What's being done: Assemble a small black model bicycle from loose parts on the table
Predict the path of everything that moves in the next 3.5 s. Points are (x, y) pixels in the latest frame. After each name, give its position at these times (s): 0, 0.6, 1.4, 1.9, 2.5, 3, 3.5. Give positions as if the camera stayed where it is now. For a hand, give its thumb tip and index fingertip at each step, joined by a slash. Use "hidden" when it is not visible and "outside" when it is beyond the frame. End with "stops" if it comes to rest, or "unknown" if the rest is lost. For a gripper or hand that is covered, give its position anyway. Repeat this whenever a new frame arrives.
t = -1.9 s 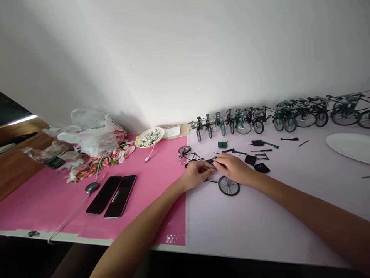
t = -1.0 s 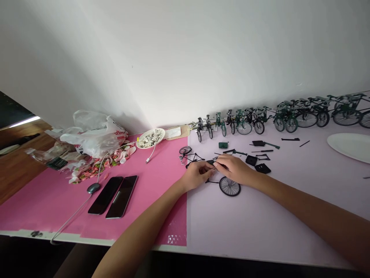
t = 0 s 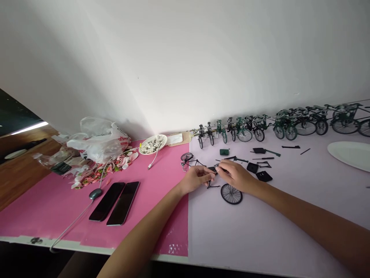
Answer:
left hand: (217, 176)/(214, 177) (213, 169)/(210, 170) (213, 171)/(211, 171) (213, 171)/(212, 170) (213, 172)/(213, 171) (213, 172)/(213, 171) (214, 169)/(213, 168)

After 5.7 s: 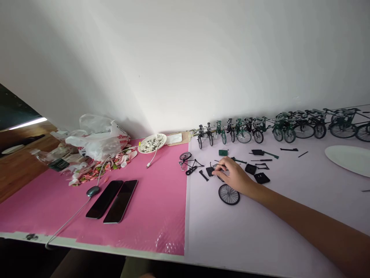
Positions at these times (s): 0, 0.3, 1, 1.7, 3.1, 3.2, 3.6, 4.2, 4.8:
thin metal rod: hidden hidden hidden hidden (237, 152) (237, 152) (234, 154) (229, 157) (225, 165)
right hand: (213, 170)/(223, 173) (214, 169)/(223, 172) (222, 163)/(231, 166) (222, 165)/(229, 168) (242, 163)/(247, 159) (242, 163)/(246, 160) (238, 162)/(242, 161) (227, 160)/(231, 163) (224, 166)/(223, 168)

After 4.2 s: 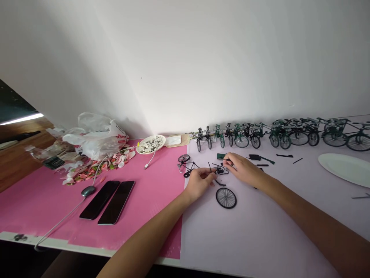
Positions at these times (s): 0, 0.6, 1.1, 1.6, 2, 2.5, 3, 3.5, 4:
thin metal rod: (228, 161) (223, 169) (222, 170) (221, 170) (221, 170) (219, 173) stops
right hand: (226, 164)/(230, 166) (222, 170)/(221, 171) (220, 171)/(221, 172) (221, 170)/(221, 172) (222, 171)/(221, 173) (222, 173)/(221, 174) stops

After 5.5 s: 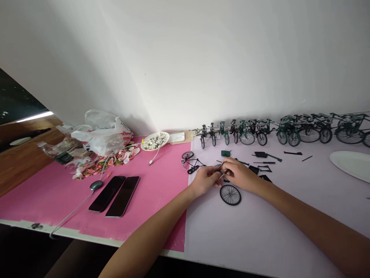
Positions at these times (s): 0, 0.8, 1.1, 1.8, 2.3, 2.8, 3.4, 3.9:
thin metal rod: (223, 175) (223, 175) (223, 175) (223, 175) (223, 173) (225, 169) (224, 166) (224, 166)
left hand: (223, 174)/(228, 172) (223, 174)/(228, 174) (224, 174)/(227, 173) (224, 175)/(227, 173) (223, 173)/(227, 172) (221, 169)/(225, 169) stops
right hand: (227, 173)/(228, 175) (228, 173)/(229, 175) (228, 174)/(229, 176) (227, 174)/(229, 176) (226, 172)/(229, 174) (225, 168)/(229, 172) (223, 166)/(229, 171) (223, 165)/(227, 170)

